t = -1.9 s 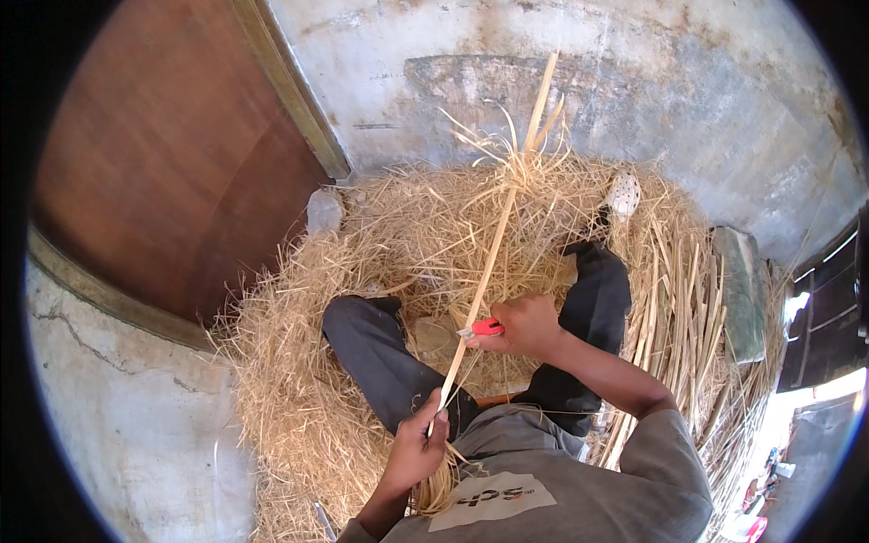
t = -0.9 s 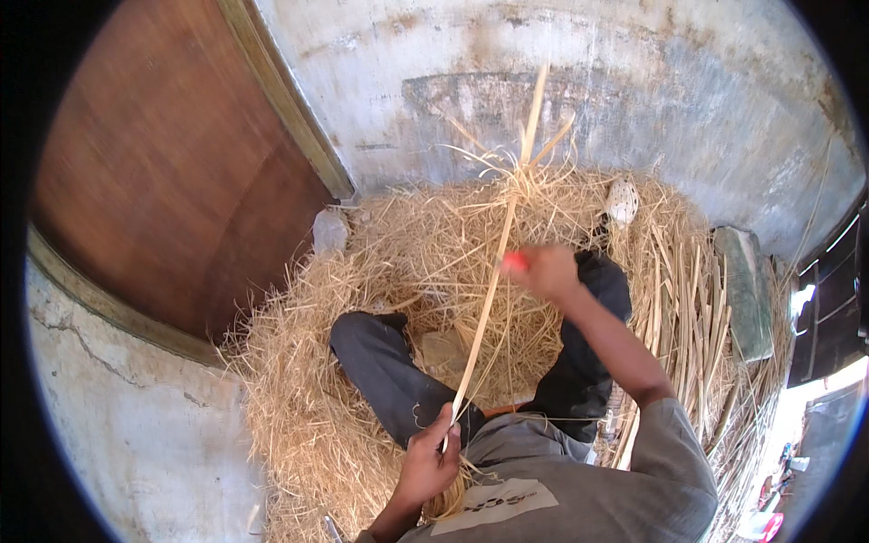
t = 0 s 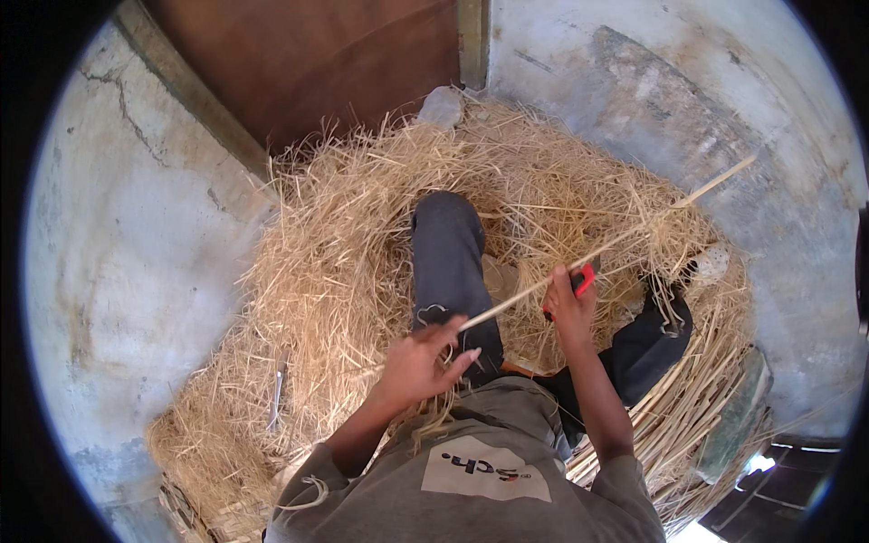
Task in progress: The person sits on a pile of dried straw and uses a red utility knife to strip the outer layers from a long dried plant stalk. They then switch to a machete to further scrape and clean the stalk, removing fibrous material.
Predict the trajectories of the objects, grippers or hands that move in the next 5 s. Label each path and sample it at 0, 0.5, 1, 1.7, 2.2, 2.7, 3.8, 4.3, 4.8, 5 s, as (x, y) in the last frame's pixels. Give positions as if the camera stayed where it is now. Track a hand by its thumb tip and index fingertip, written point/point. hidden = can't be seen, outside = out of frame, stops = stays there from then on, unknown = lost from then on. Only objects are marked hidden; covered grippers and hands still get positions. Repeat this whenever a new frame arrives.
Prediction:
long dried plant stalk: (577, 265) (502, 189) (505, 122) (608, 79) (565, 4) outside (576, 125) (580, 109) (558, 129) (570, 108)
red utility knife: (580, 284) (546, 199) (524, 169) (544, 87) (572, 79) (644, 45) (544, 310) (554, 322) (561, 330) (566, 336)
machete with wooden handle: (276, 400) (276, 400) (276, 400) (251, 367) (217, 311) (421, 89) (568, 149) (571, 77) (536, 137) (545, 156)
left hand: (471, 359)/(458, 329) (300, 385)/(285, 370) (291, 362)/(285, 358) (285, 355)/(281, 348) (200, 273)/(182, 261) unknown
right hand: (561, 267)/(556, 280) (549, 168)/(542, 183) (538, 131)/(532, 136) (578, 53)/(559, 47) (581, 41)/(574, 36) outside (540, 316)/(547, 319) (549, 328)/(555, 330) (549, 272)/(565, 257) (529, 156)/(556, 133)

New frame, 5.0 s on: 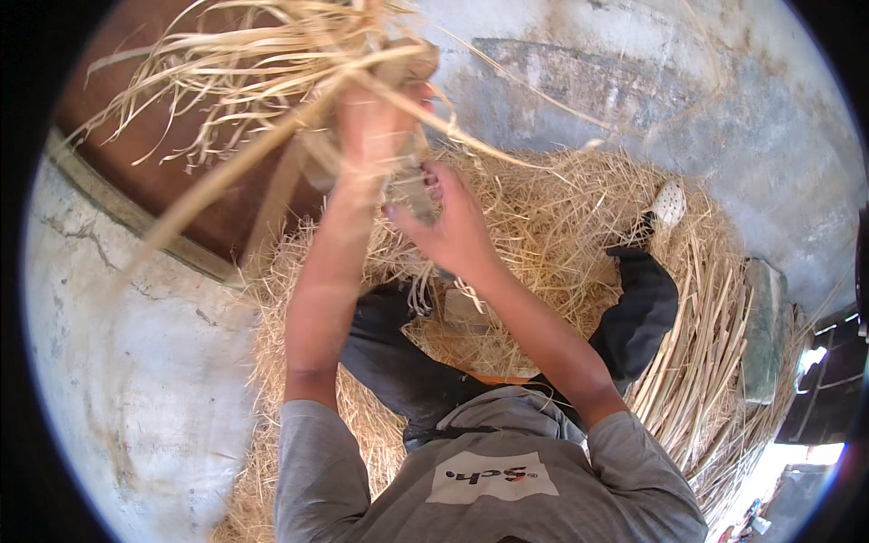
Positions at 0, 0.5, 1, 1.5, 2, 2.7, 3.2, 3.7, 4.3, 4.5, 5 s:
long dried plant stalk: (422, 147) (456, 205) (436, 155) (420, 147) (419, 149) (417, 156) (413, 151) (417, 167) (413, 155) (411, 151) (414, 164)
machete with wooden handle: (414, 197) (505, 273) (574, 305) (469, 250) (495, 355) (509, 368) (536, 279) (459, 230) (465, 278) (466, 265) (467, 290)
left hand: (415, 86)/(418, 69) (505, 182)/(461, 91) (426, 58)/(422, 73) (406, 56)/(410, 71) (392, 61)/(401, 63) (386, 57)/(396, 61) (385, 53)/(387, 64) (378, 41)/(393, 45) (369, 43)/(379, 45) (365, 35)/(377, 43) (353, 46)/(367, 50)
right hand: (404, 203)/(421, 172) (484, 219)/(508, 205) (584, 269)/(595, 272) (469, 304)/(488, 282) (488, 341)/(499, 333) (525, 358)/(521, 363) (563, 371)/(555, 349) (460, 318)/(469, 318) (466, 342)/(470, 339) stops

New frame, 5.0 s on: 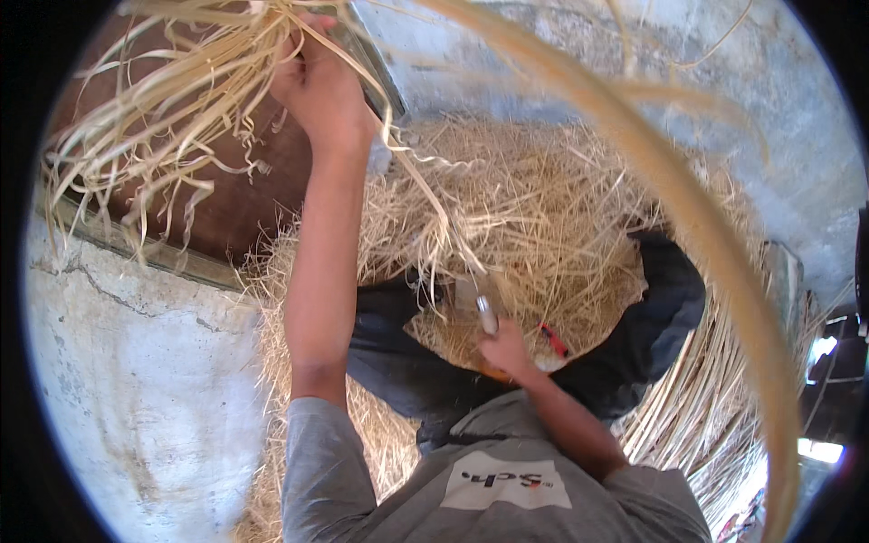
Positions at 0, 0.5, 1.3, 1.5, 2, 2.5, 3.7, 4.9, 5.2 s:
long dried plant stalk: (405, 160) (404, 157) (384, 159) (378, 161) (349, 177) (348, 178) (370, 180) (398, 176) (401, 177)
machete with wooden handle: (477, 285) (488, 294) (489, 302) (493, 302) (478, 296) (471, 295) (389, 242) (449, 266) (446, 271)
left hand: (313, 23)/(333, 24) (304, 22)/(317, 22) (270, 40)/(280, 44) (273, 46)/(283, 48) (220, 81)/(235, 87) (217, 90)/(229, 101) (250, 69)/(264, 64) (282, 37)/(294, 48) (298, 35)/(309, 47)
right hand: (479, 335)/(484, 330) (492, 339)/(496, 339) (498, 344)/(496, 329) (505, 343)/(504, 334) (492, 323)/(500, 321) (486, 326)/(490, 322) (403, 337)/(417, 313) (455, 320)/(466, 304) (453, 322)/(461, 307)

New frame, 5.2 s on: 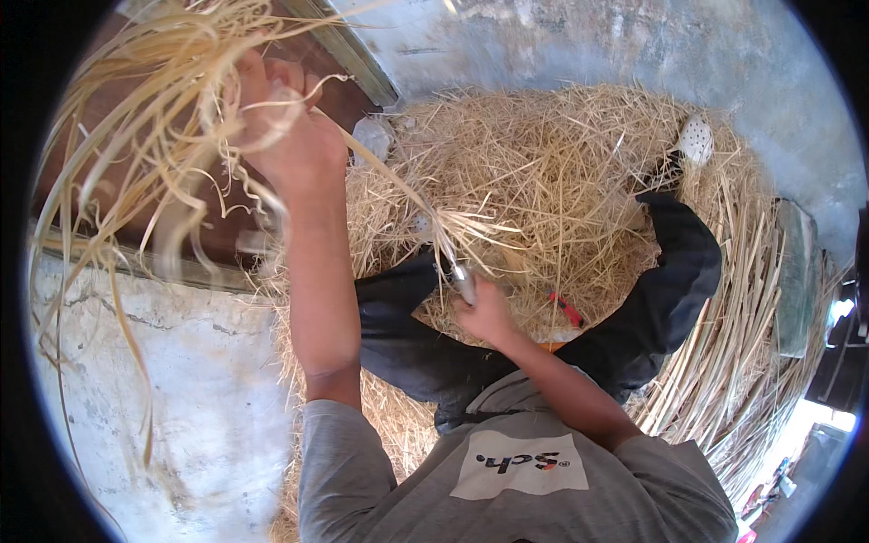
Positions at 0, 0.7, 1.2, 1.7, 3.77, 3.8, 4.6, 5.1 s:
long dried plant stalk: (372, 160) (360, 150) (357, 160) (356, 163) (383, 145) (381, 145) (348, 170) (358, 175)
machete with wooden handle: (447, 250) (414, 233) (456, 242) (459, 262) (480, 275) (499, 287) (495, 277) (479, 282)
left hand: (251, 46)/(265, 54) (225, 59)/(244, 54) (208, 75)/(225, 72) (209, 81)/(224, 71) (235, 47)/(245, 42) (239, 45)/(250, 40) (192, 98)/(219, 95) (204, 116)/(246, 135)
right hand: (458, 300)/(466, 284) (443, 311)/(450, 289) (461, 316)/(467, 319) (476, 310)/(480, 299) (497, 311)/(501, 306) (505, 314)/(509, 310) (509, 318)/(517, 312) (496, 308)/(504, 305)

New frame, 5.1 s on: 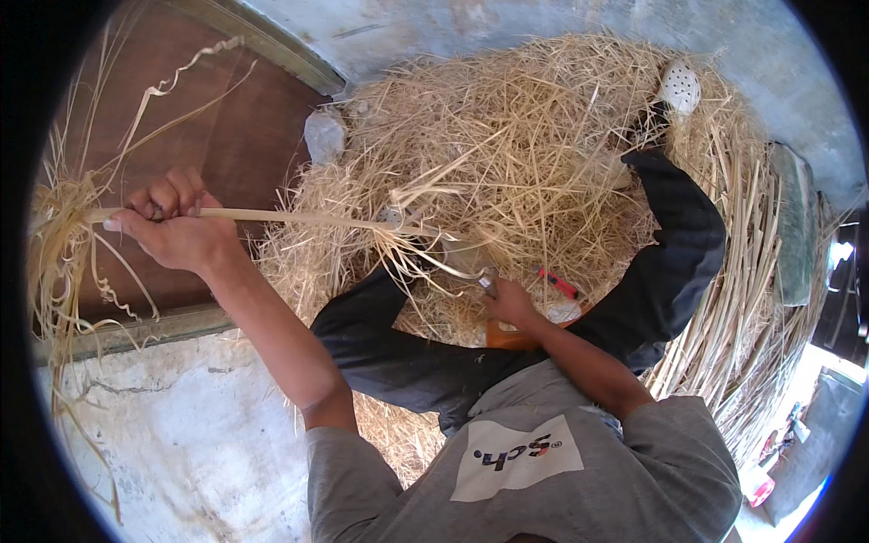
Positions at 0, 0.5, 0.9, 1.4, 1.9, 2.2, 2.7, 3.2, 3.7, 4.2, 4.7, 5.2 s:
long dried plant stalk: (288, 217) (289, 212) (286, 213) (273, 222) (283, 201) (282, 205) (288, 189) (292, 169) (302, 157) (290, 165) (297, 168) (282, 202)
machete with wooden handle: (462, 271) (489, 267) (469, 268) (477, 216) (416, 248) (379, 243) (431, 230) (397, 233) (457, 224) (486, 263) (466, 254) (357, 249)
left hand: (106, 220)/(156, 216) (104, 213)/(154, 210) (107, 206)/(156, 204) (115, 220)/(156, 213) (132, 139)/(182, 149) (128, 153)/(173, 158) (132, 127)/(193, 144) (132, 121)/(189, 131) (148, 117)/(184, 117) (137, 112)/(180, 114) (137, 134)/(180, 128) (113, 217)/(168, 211)
right hand: (484, 297)/(492, 291) (512, 292)/(516, 289) (493, 292)/(495, 281) (494, 272)/(501, 268) (438, 306)/(446, 283) (423, 319)/(431, 288) (455, 301)/(457, 294) (426, 304)/(435, 273) (472, 283)/(475, 281) (501, 290)/(505, 284) (484, 285)/(487, 282) (408, 308)/(409, 287)

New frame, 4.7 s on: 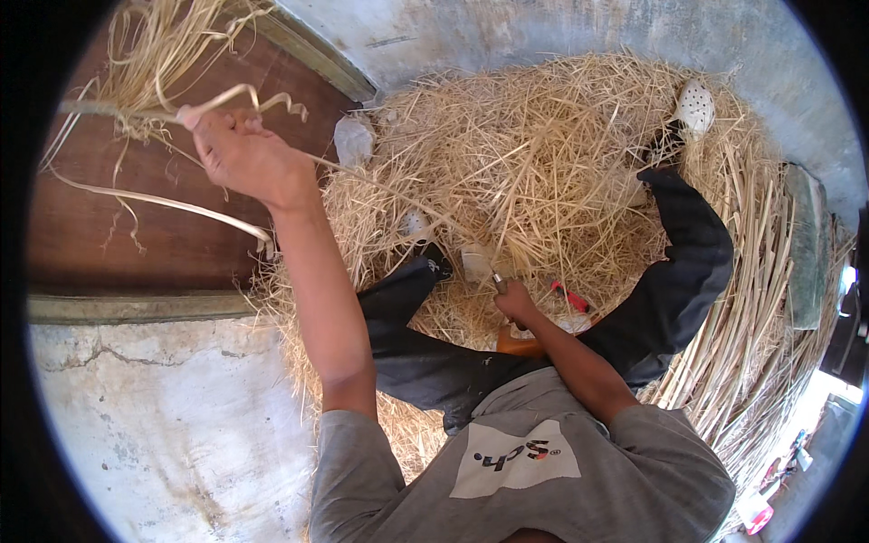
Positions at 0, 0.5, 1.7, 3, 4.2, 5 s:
long dried plant stalk: (333, 164) (316, 193) (320, 180) (328, 172) (315, 193) (323, 198)
machete with wooden handle: (483, 263) (380, 247) (468, 261) (400, 221) (393, 237) (425, 246)
left hand: (189, 117)/(229, 118) (158, 187)/(211, 190) (164, 176)/(219, 174) (162, 203)/(210, 177) (153, 194)/(206, 191) (155, 207)/(209, 202)
right hand: (499, 294)/(502, 292) (423, 305)/(426, 286) (471, 298)/(475, 284) (425, 285)/(425, 264) (420, 295)/(423, 279) (446, 293)/(448, 275)

